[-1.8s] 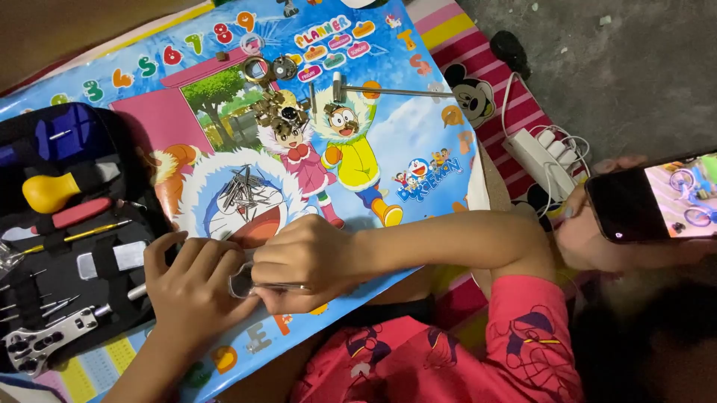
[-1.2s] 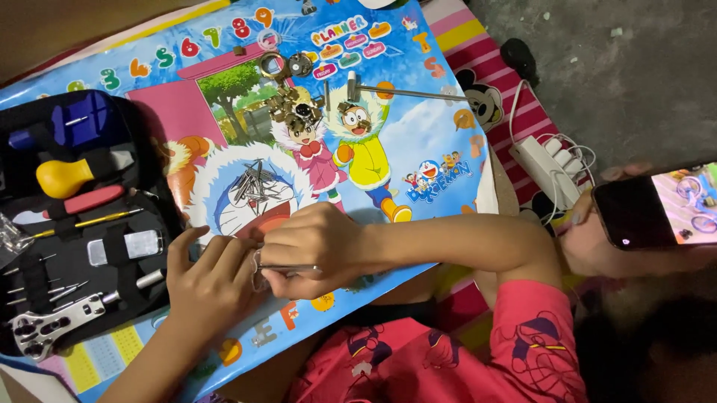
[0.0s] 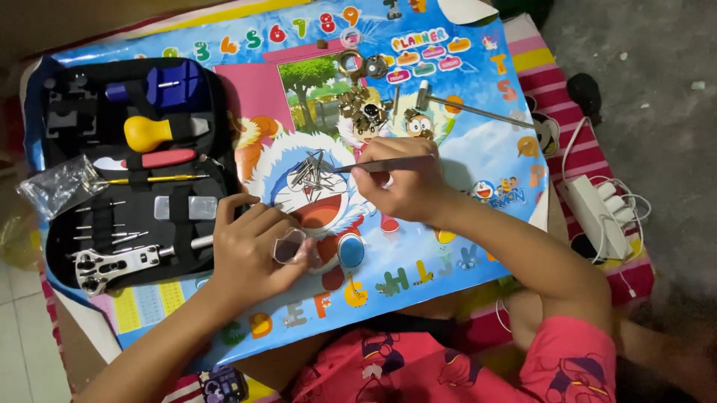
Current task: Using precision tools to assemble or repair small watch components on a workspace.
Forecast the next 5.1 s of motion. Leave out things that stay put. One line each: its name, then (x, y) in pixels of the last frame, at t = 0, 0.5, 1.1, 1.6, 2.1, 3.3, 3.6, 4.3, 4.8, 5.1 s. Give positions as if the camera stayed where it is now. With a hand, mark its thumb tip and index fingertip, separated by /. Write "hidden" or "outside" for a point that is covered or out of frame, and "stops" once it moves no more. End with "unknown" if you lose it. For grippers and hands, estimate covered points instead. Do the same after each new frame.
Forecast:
metal tweezers: (384, 165) (366, 259) (350, 258) (357, 269) (356, 272) (381, 147) (375, 154) (368, 176) (380, 167) (392, 213)
small clear plastic pouch: (291, 246) (306, 261) (309, 266) (319, 265) (325, 256) (301, 236) (303, 236) (306, 238) (308, 233) (309, 229)
left hand: (314, 241)/(294, 239) (332, 261)/(299, 248) (335, 271)/(300, 248) (335, 286)/(303, 250) (341, 270)/(309, 248) (321, 241)/(295, 224) (322, 240)/(296, 227) (324, 241)/(298, 227) (328, 243)/(300, 222) (330, 239)/(299, 218)
right hand: (355, 164)/(371, 180) (325, 263)/(344, 259) (316, 264)/(338, 265) (322, 282)/(349, 277) (326, 269)/(354, 266) (349, 153)/(362, 158) (348, 158)/(361, 166) (343, 168)/(355, 178) (349, 164)/(359, 179) (348, 215)/(355, 228)

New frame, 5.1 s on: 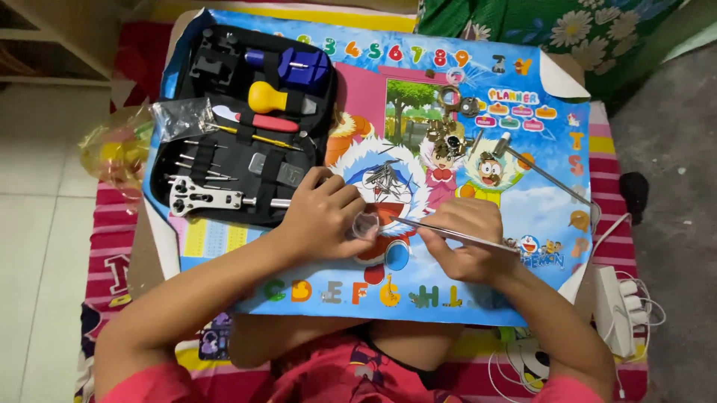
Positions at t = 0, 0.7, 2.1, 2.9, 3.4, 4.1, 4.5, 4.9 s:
metal tweezers: (457, 235) (428, 222) (399, 210) (395, 218) (413, 233) (403, 244) (433, 228) (430, 220)
small clear plastic pouch: (365, 225) (358, 222) (363, 272) (334, 188) (353, 210) stops
left hand: (382, 240)/(357, 213) (368, 219)/(356, 217) (371, 250)/(365, 252) (354, 182)/(339, 184) (373, 218)/(350, 201) stops
right hand: (418, 224)/(418, 237) (396, 211)/(405, 229) (378, 202)/(391, 215) (377, 203)/(385, 212) (386, 223)/(394, 238) (381, 232)/(405, 241) (399, 221)/(412, 239) (387, 209)/(401, 231)

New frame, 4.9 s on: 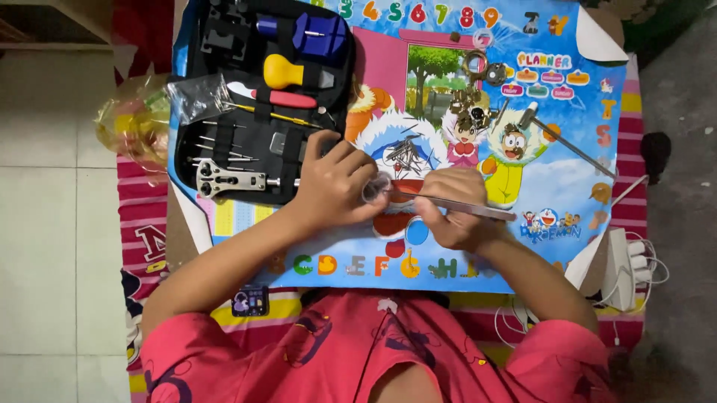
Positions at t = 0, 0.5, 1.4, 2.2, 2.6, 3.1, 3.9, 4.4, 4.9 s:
metal tweezers: (457, 205) (495, 185) (456, 179) (460, 174) (490, 178) (452, 213) (450, 173) (453, 184) (470, 181)
small clear plastic pouch: (376, 189) (367, 180) (372, 192) (376, 195) (379, 200) (382, 209) stops
left hand: (395, 195)/(371, 180) (388, 181)/(366, 174) (391, 190)/(369, 182) (393, 193)/(369, 186) (396, 200)/(375, 189) (395, 214)/(377, 195) (396, 213)/(377, 192) (391, 215)/(384, 195) (395, 216)/(378, 197)
right hand: (414, 195)/(426, 214) (456, 172)/(469, 186) (431, 172)/(452, 187) (436, 170)/(455, 186) (454, 173)/(466, 194) (414, 209)/(434, 227) (420, 171)/(447, 186) (426, 175)/(450, 186) (441, 173)/(459, 188)

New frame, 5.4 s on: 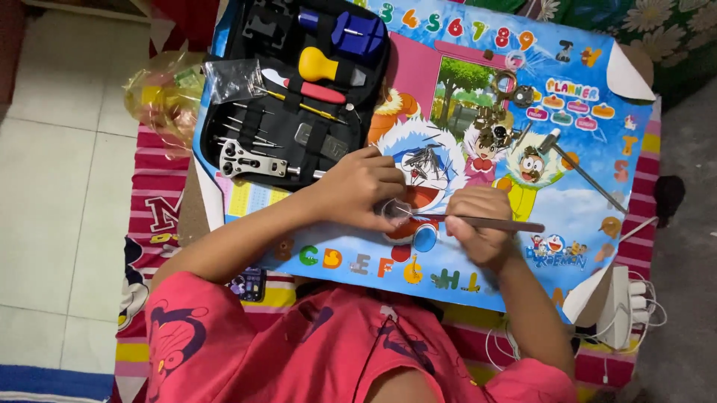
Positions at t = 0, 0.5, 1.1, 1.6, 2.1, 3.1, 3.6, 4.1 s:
metal tweezers: (479, 222) (470, 191) (459, 196) (464, 165) (477, 182) (467, 186) (464, 165) (485, 214)
small clear plastic pouch: (395, 212) (394, 204) (393, 199) (405, 187) (417, 185) (407, 198) stops
left hand: (407, 229)/(399, 200) (408, 218)/(399, 198) (409, 211)/(394, 193) (404, 199)/(394, 184) (422, 206)/(418, 184) (413, 214)/(406, 189) stops
right hand: (448, 216)/(453, 235) (448, 179)/(463, 205) (431, 184)/(463, 210) (440, 161)/(450, 181) (437, 179)/(445, 193) (441, 182)/(457, 202) (446, 171)/(454, 195) (448, 204)/(445, 220)

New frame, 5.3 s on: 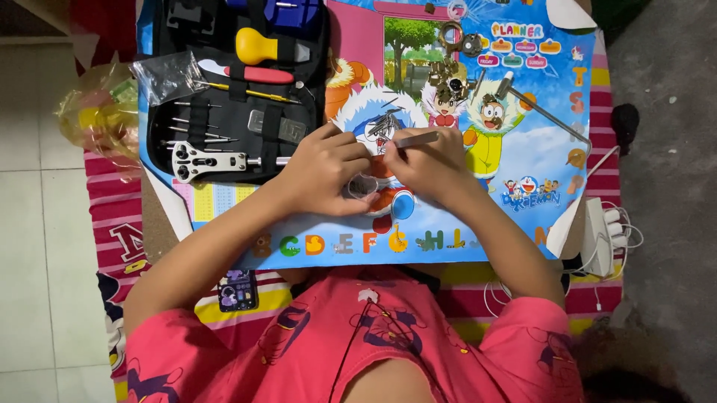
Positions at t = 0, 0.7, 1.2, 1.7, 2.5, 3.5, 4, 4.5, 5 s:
metal tweezers: (409, 141) (416, 150) (458, 161) (421, 173) (445, 166) (439, 144) (453, 143) (448, 179) (448, 178)
right hand: (389, 140)/(406, 164) (399, 147)/(408, 168) (415, 156)/(424, 174) (386, 179)/(394, 192) (405, 169)/(412, 187) (419, 137)/(434, 158) (426, 140)/(442, 161) (405, 184)/(419, 204) (406, 176)/(428, 197)

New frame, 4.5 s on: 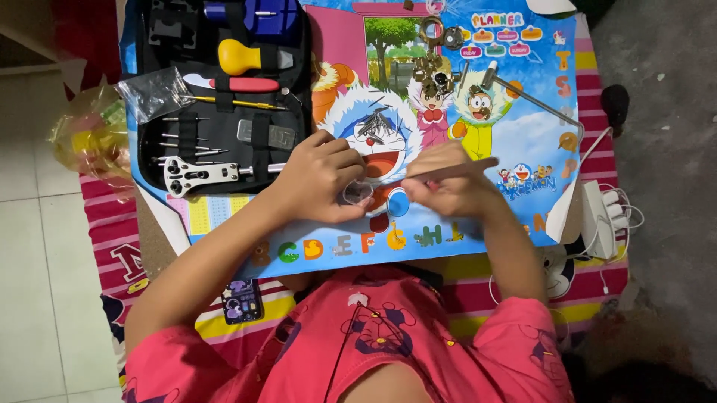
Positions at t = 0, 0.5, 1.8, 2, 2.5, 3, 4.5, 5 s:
metal tweezers: (443, 172) (442, 170) (423, 119) (436, 115) (464, 148) (425, 168) (447, 154) (439, 138)
right hand: (400, 180)/(416, 200) (400, 172)/(425, 191) (409, 119)/(432, 143) (415, 121)/(432, 142) (418, 162)/(439, 184) (393, 177)/(406, 195) (402, 168)/(409, 190) (406, 137)/(428, 156)

